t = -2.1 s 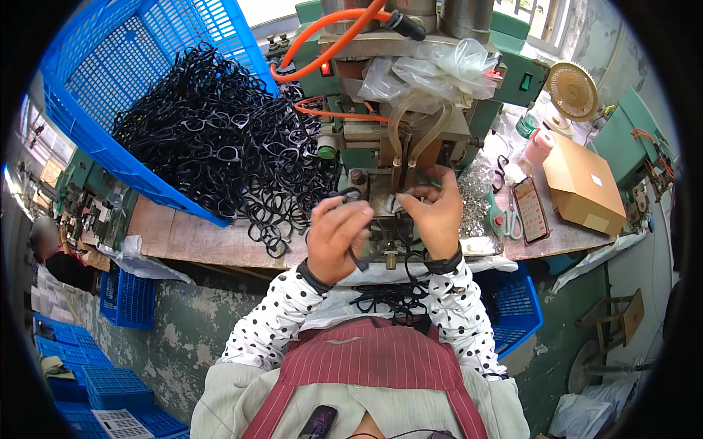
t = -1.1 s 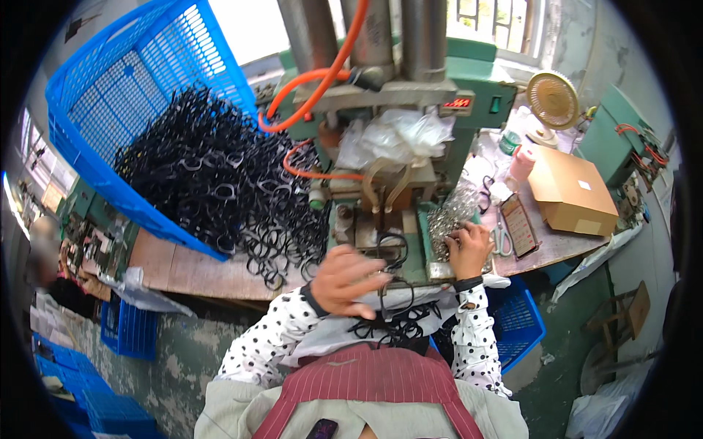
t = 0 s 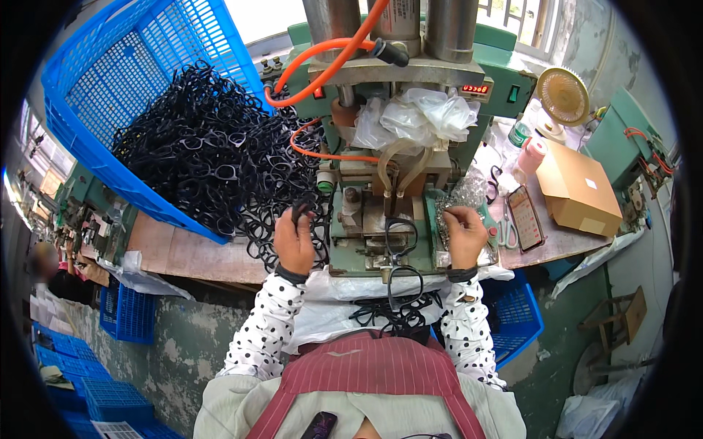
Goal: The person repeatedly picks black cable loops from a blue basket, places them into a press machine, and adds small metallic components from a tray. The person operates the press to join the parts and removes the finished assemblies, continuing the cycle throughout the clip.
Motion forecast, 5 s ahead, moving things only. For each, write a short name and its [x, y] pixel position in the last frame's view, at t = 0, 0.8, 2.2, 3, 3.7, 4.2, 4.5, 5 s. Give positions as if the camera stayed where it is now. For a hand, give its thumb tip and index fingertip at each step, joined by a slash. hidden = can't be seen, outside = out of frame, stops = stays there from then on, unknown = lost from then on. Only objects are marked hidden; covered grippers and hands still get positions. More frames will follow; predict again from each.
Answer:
black eyeglass frame: [301, 214] [331, 180] [404, 260] [410, 267] hidden hidden hidden hidden
left hand: [302, 217]/[300, 206] [327, 194]/[332, 183] [292, 204]/[296, 199] [399, 265]/[412, 245] [397, 274]/[419, 261] [356, 258]/[357, 243] [312, 247]/[317, 239] [310, 218]/[308, 214]
right hand: [445, 214]/[449, 209] [391, 208]/[415, 193] [475, 222]/[475, 218] [404, 218]/[414, 201] [463, 223]/[471, 214] [467, 219]/[469, 216] [469, 218]/[472, 214] [450, 213]/[451, 208]

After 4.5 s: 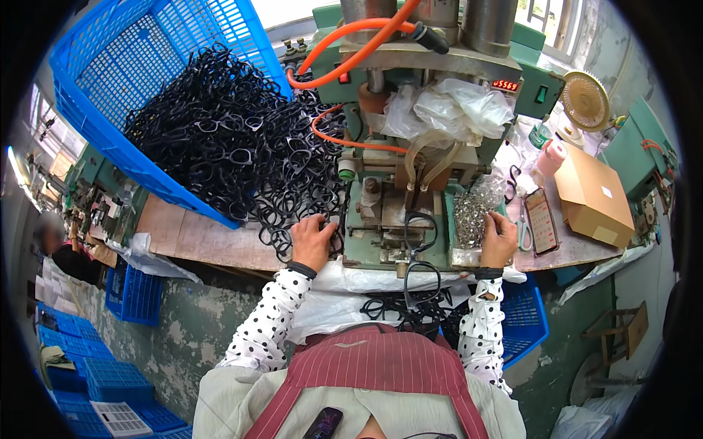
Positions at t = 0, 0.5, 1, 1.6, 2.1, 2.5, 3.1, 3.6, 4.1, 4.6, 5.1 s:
black eyeglass frame: hidden [332, 208] [409, 245] [336, 166] [419, 257] [419, 259] [419, 257] [419, 257] [418, 255] hidden hidden
black eyeglass frame: hidden hidden hidden hidden hidden hidden hidden [318, 200] [366, 237] [420, 259] [420, 258]
left hand: [326, 237]/[333, 228] [328, 207]/[326, 203] [419, 267]/[432, 250] [340, 184]/[351, 167] [414, 269]/[439, 253] [411, 268]/[438, 255] [336, 212]/[347, 205] [317, 197]/[318, 194] [373, 239]/[372, 229] [417, 271]/[431, 258] [415, 268]/[434, 257]
right hand: [487, 218]/[491, 214] [469, 211]/[471, 206] [420, 212]/[436, 193] [413, 208]/[436, 180] [472, 204]/[488, 187] [482, 234]/[489, 232] [489, 222]/[492, 224] [475, 224]/[477, 216] [420, 211]/[430, 199] [462, 201]/[478, 189] [478, 222]/[481, 220]

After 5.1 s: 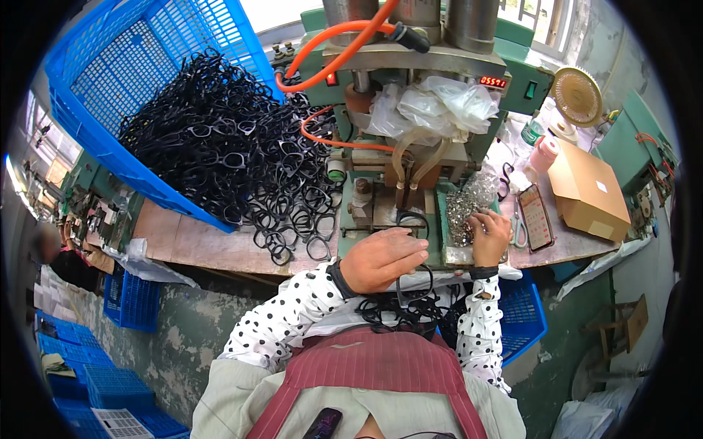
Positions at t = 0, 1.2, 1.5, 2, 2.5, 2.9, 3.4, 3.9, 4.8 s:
black eyeglass frame: hidden [350, 226] [406, 248] [413, 256] [417, 254] [416, 256] [416, 256] [418, 261] hidden
black eyeglass frame: hidden hidden hidden hidden hidden hidden [326, 207] [408, 247] [416, 258]
left hand: [407, 267]/[426, 256] [350, 236]/[359, 231] [404, 262]/[422, 247] [403, 271]/[431, 260] [406, 269]/[430, 259] [315, 246]/[322, 242] [327, 216]/[329, 208] [403, 263]/[423, 246] [406, 269]/[431, 260]
right hand: [471, 220]/[474, 218] [441, 215]/[441, 203] [413, 214]/[431, 195] [467, 204]/[480, 190] [481, 221]/[484, 222] [491, 219]/[490, 217] [455, 207]/[455, 200] [415, 214]/[431, 195] [472, 222]/[477, 221]

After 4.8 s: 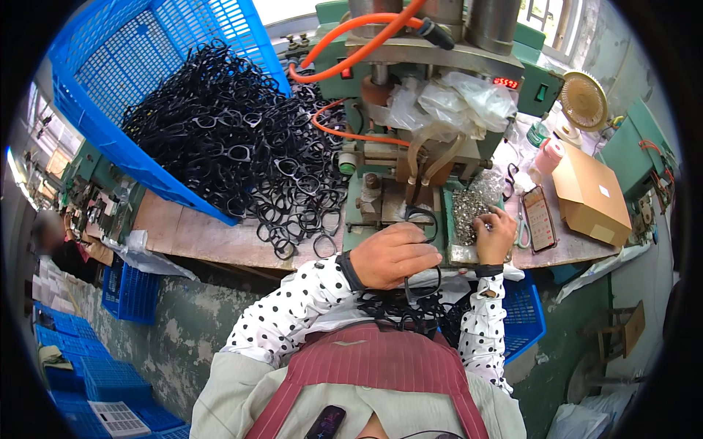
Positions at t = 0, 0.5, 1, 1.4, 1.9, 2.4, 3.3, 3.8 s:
black eyeglass frame: hidden hidden [303, 176] [414, 243] [417, 259] [422, 254] [420, 253] [425, 259]
black eyeglass frame: hidden hidden hidden hidden hidden hidden [300, 199] [415, 241]
left hand: [412, 265]/[439, 256] [303, 189]/[311, 181] [305, 184]/[305, 177] [410, 254]/[431, 240] [412, 269]/[436, 259] [413, 267]/[438, 257] [308, 202]/[306, 196] [411, 253]/[429, 239]
right hand: [477, 220]/[482, 219] [490, 214]/[492, 213] [480, 212]/[480, 207] [434, 209]/[446, 194] [433, 199]/[452, 178] [478, 221]/[483, 220] [485, 213]/[487, 207] [432, 212]/[433, 196]

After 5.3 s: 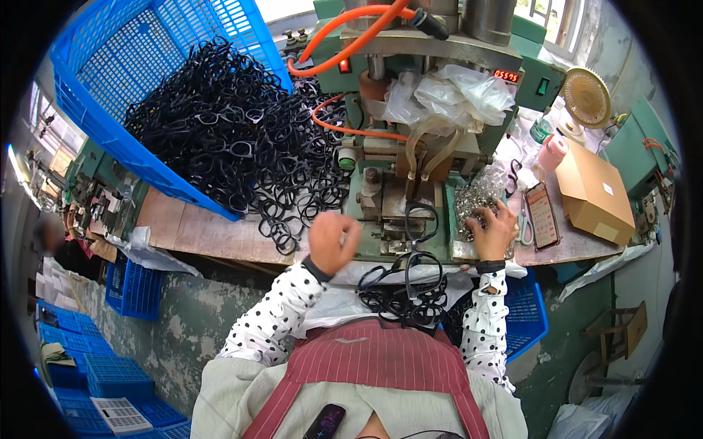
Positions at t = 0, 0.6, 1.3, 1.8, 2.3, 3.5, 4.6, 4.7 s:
black eyeglass frame: hidden [299, 189] [353, 225] [324, 155] [418, 248] [419, 249] hidden hidden
black eyeglass frame: hidden hidden hidden hidden hidden [298, 188] [361, 227] [349, 203]
left hand: [361, 238]/[355, 227] [307, 193]/[299, 198] [358, 225]/[361, 215] [344, 172]/[347, 158] [409, 255]/[428, 247] [305, 189]/[295, 190] [381, 221]/[389, 206] [365, 195]/[371, 179]
right hand: [473, 221]/[478, 217] [486, 209]/[487, 206] [414, 197]/[435, 176] [412, 194]/[437, 172] [490, 217]/[497, 212] [472, 210]/[473, 205] [411, 196]/[433, 169] [411, 195]/[433, 169]

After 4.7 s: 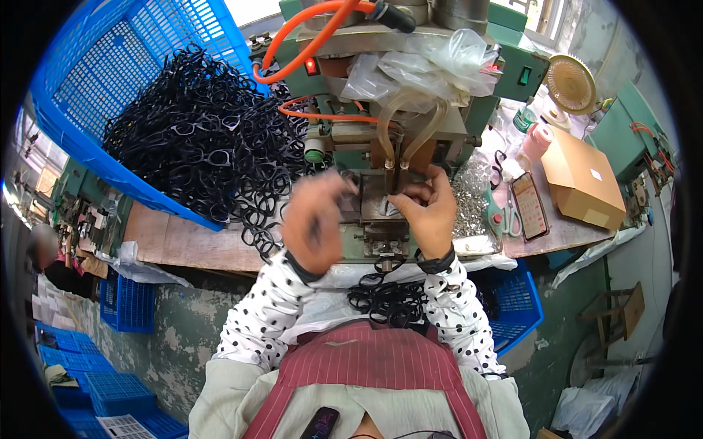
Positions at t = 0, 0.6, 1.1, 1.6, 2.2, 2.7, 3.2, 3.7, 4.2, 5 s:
black eyeglass frame: [327, 209] [311, 154] [314, 155] [318, 159] [403, 250] [406, 248] [406, 248] [406, 248] hidden hidden
black eyeglass frame: hidden hidden hidden hidden hidden hidden hidden [263, 216] [324, 154] [404, 250]
left hand: [342, 201]/[347, 184] [313, 163]/[320, 154] [316, 163]/[321, 150] [320, 167]/[324, 155] [397, 258]/[422, 246] [317, 210]/[322, 200] [284, 195]/[281, 190] [254, 203]/[263, 209] [321, 162]/[323, 157] [394, 258]/[420, 247]
right hand: [393, 195]/[414, 167] [410, 204]/[412, 197] [397, 200]/[415, 181] [391, 194]/[418, 173] [474, 221]/[484, 216] [477, 208]/[479, 207] [481, 210]/[481, 205] [431, 203]/[437, 191] [392, 199]/[415, 176] [467, 224]/[477, 221]

